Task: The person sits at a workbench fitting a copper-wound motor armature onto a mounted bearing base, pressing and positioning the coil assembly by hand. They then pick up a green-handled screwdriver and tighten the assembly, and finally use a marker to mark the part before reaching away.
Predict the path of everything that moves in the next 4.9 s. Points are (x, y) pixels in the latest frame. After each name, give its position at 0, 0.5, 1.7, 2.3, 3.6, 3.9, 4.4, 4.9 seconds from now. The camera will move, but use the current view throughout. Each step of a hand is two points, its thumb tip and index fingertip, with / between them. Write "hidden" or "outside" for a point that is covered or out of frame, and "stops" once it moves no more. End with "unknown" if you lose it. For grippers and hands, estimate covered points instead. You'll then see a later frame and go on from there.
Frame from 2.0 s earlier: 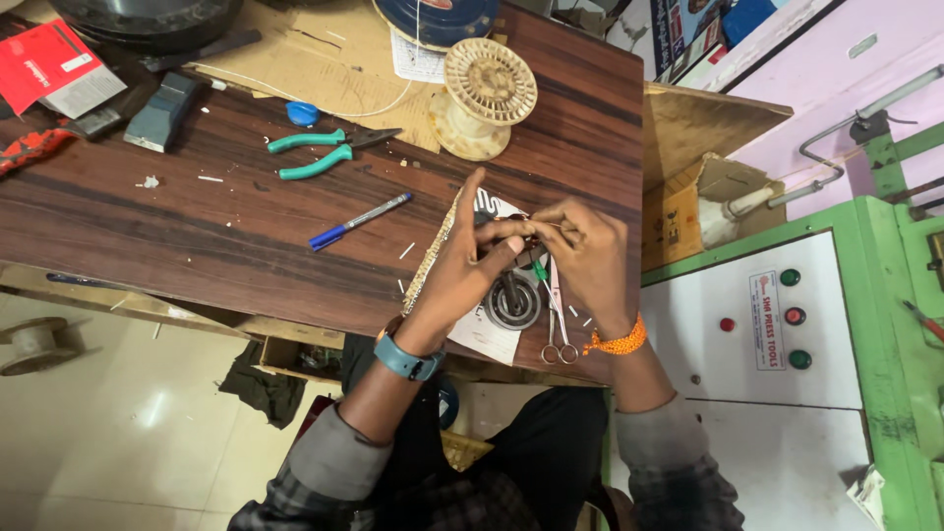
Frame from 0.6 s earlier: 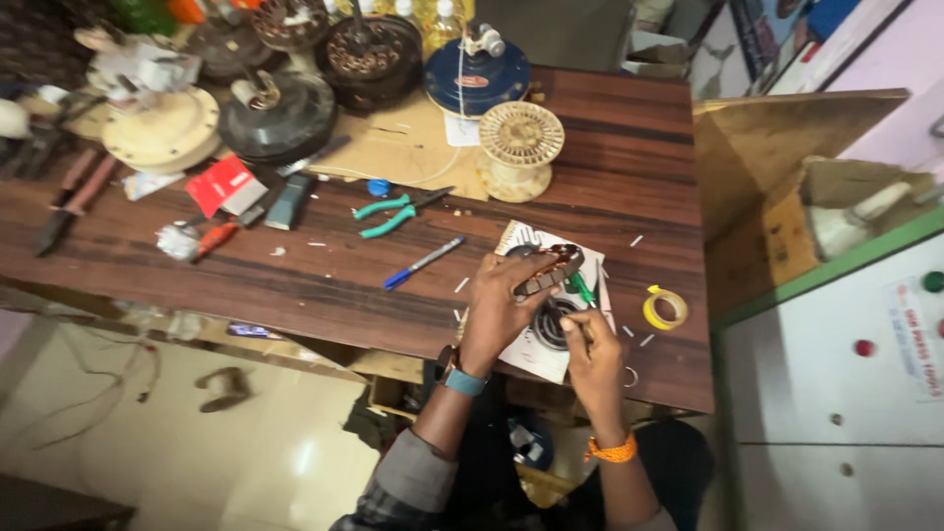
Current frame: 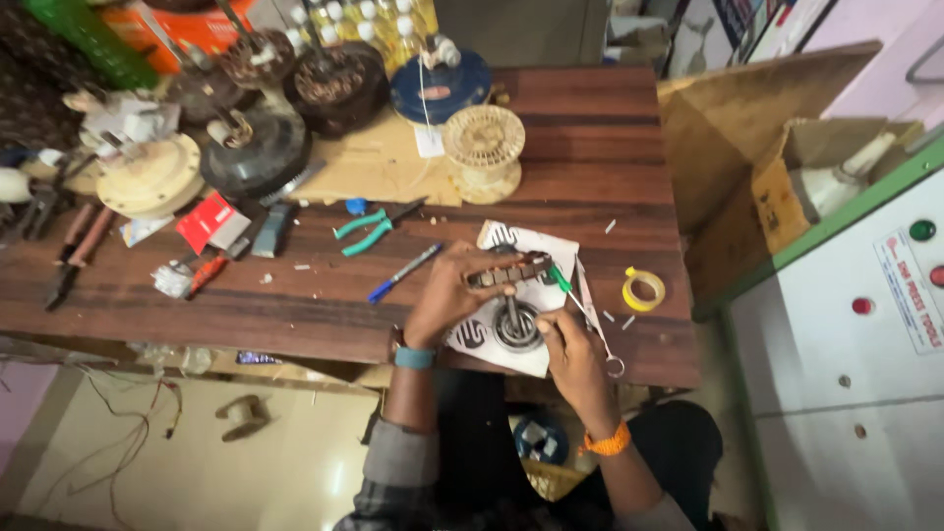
copper-wound motor armature on shaft: (509, 273) (506, 281) (487, 279) (505, 268) (494, 270) (492, 269) (500, 270) (500, 275)
left hand: (516, 293)/(518, 254) (510, 296)/(498, 257) (499, 291)/(452, 224) (489, 259)/(493, 250) (505, 273)/(445, 205) (491, 262)/(468, 209) (478, 263)/(489, 256) (508, 294)/(497, 256)
right hand: (542, 323)/(541, 320) (546, 322)/(547, 325) (511, 234)/(510, 231) (490, 294)/(497, 297) (503, 243)/(511, 238) (493, 253)/(505, 247) (497, 294)/(503, 293) (507, 321)/(508, 322)

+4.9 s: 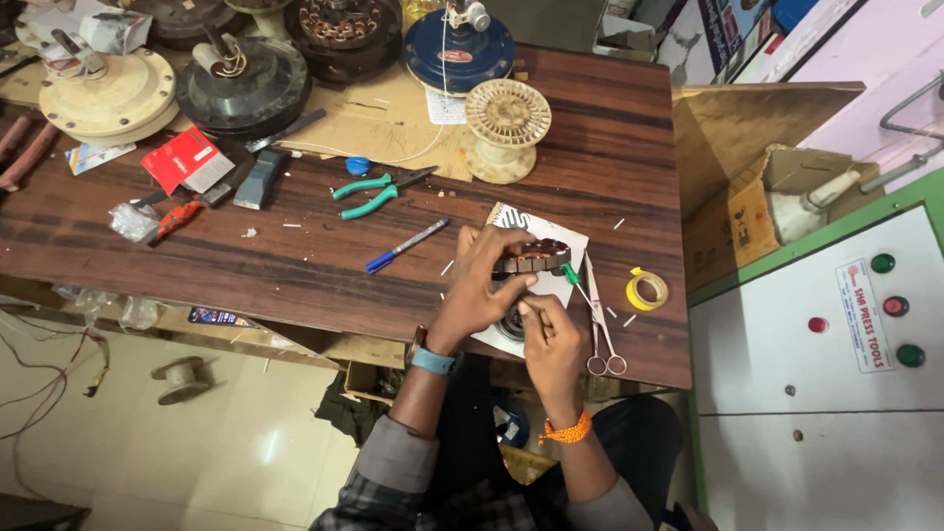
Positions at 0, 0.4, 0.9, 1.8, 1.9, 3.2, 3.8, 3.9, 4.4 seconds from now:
left hand: (536, 280)/(530, 240) (535, 278)/(530, 247) (537, 276)/(530, 238) (514, 250)/(521, 240) (521, 257)/(524, 244) (513, 238)/(491, 190) (515, 249)/(520, 239) (539, 282)/(527, 248) (537, 281)/(530, 252)
right hand: (524, 307)/(524, 307) (576, 280)/(577, 272) (542, 240)/(549, 232) (511, 292)/(517, 298) (516, 307)/(519, 313) (530, 219)/(540, 214) (513, 296)/(519, 303) (527, 303)/(529, 311) (578, 270)/(583, 273)

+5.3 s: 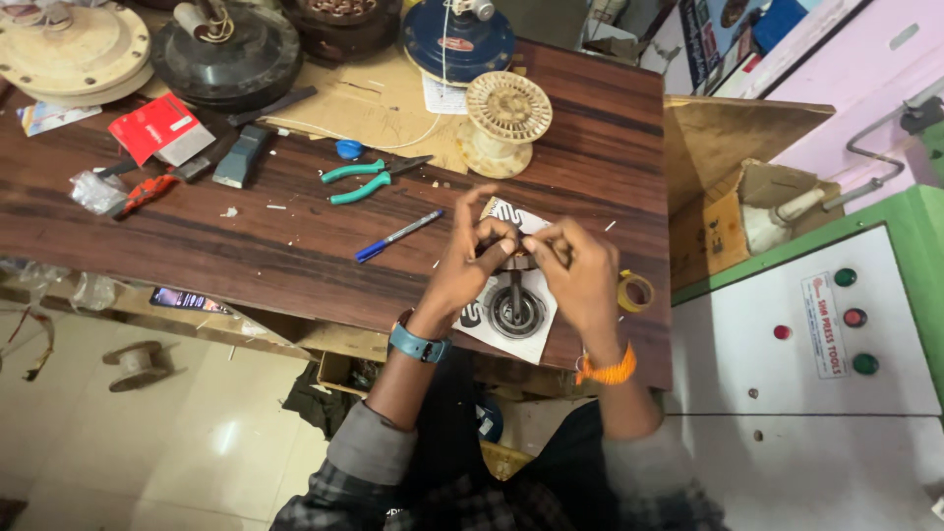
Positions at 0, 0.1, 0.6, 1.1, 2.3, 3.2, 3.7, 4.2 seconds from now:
green-handled screwdriver: (566, 277) (566, 277) (566, 277) (566, 277) (661, 323) (617, 391) (649, 342) (585, 292)
left hand: (512, 244)/(494, 188) (514, 246)/(516, 211) (525, 279)/(525, 248) stops
right hand: (532, 241)/(539, 239) (529, 264)/(535, 266) (517, 314)/(515, 315) (518, 328)/(509, 320) (633, 330)/(639, 304) (595, 369)/(609, 367) (614, 331)/(630, 322) (558, 289)/(573, 278)

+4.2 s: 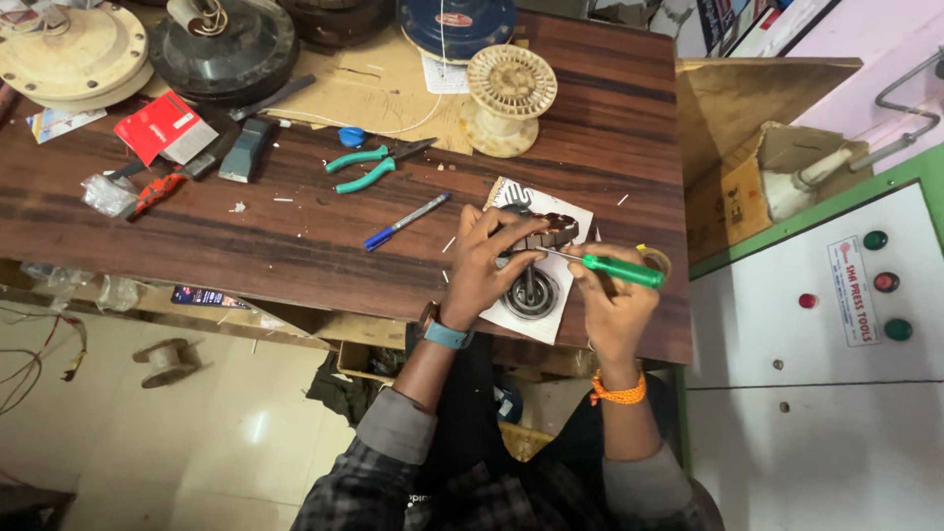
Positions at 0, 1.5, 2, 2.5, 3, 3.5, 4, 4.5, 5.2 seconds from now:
copper-wound motor armature on shaft: (538, 239) (538, 240) (535, 239) (533, 234) (528, 235) (526, 239) (530, 237) (541, 236) (539, 211)
green-handled screwdriver: (602, 264) (593, 289) (624, 243) (609, 221) (578, 229) (570, 209) (603, 213) (704, 301) (677, 295)
left hand: (542, 257)/(542, 220) (542, 256)/(546, 220) (544, 256)/(532, 194) (544, 254)/(545, 211) (543, 251)/(543, 218) (543, 253)/(542, 221) (547, 252)/(546, 220) (548, 249)/(541, 188) (550, 219)/(546, 190)
right hand: (573, 263)/(589, 251) (570, 272)/(585, 264) (590, 241)/(609, 221) (575, 223)/(593, 208) (549, 230)/(570, 219) (546, 216)/(564, 205) (570, 215)/(587, 205) (670, 288)/(681, 284) (641, 295)/(652, 288)

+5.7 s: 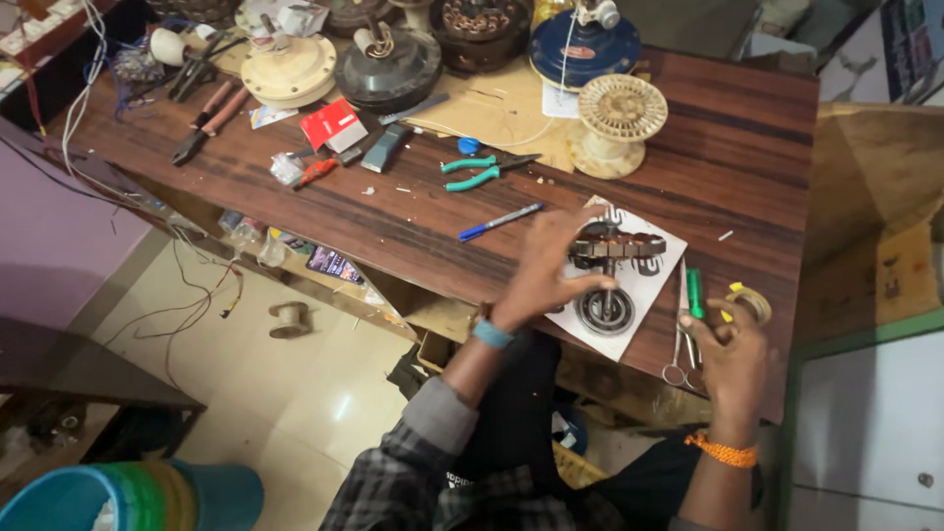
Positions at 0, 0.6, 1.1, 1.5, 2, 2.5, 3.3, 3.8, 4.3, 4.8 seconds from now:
marker pen with blue cap: (500, 221) (500, 221) (507, 211) (591, 330) (559, 464) (747, 346) (770, 347) (704, 301) (693, 286) (696, 289)
left hand: (610, 284)/(598, 213) (323, 218)/(321, 216) (483, 245)/(468, 216) (532, 328)/(541, 321) (560, 457)/(570, 454) (589, 274)/(590, 214) (601, 245)/(627, 205) (612, 271)/(629, 209) (618, 254)/(625, 215) (622, 256)/(627, 217)
right hand: (686, 325)/(713, 307) (731, 313)/(734, 310) (732, 312)/(731, 314) (639, 386)/(633, 353) outside/(778, 489) (703, 305)/(714, 293) (725, 309)/(732, 299) (647, 273)/(659, 255) (629, 243)/(637, 237) (630, 246)/(641, 239)

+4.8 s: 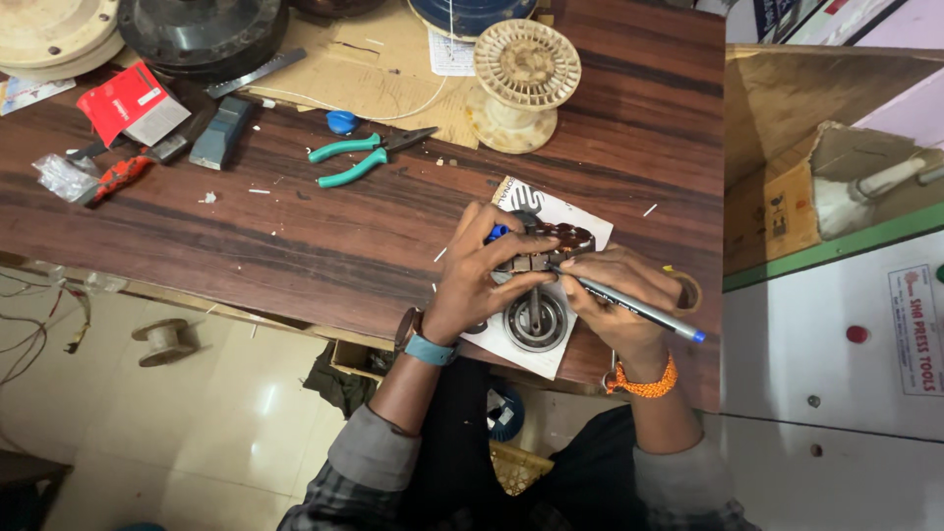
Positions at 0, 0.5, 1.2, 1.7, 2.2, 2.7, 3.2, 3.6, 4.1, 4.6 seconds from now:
marker pen with blue cap: (633, 304) (627, 314) (691, 314) (577, 335) (554, 385) (600, 410) outside (615, 521) (347, 283) hidden
left hand: (551, 283)/(552, 236) (551, 283)/(551, 237) (538, 282)/(529, 229) (436, 258)/(437, 229) (457, 324)/(483, 327) (502, 392)/(542, 378) (545, 520)/(572, 500) (545, 515)/(563, 486) (346, 277)/(349, 233) (445, 322)/(449, 303)
right hand: (559, 273)/(572, 264) (556, 279)/(566, 270) (625, 287)/(638, 265) (540, 323)/(527, 299) (533, 379)/(516, 357) (567, 396)/(566, 381) (562, 508)/(559, 486) outside/(555, 509) (475, 478)/(466, 480) (467, 463)/(463, 464)

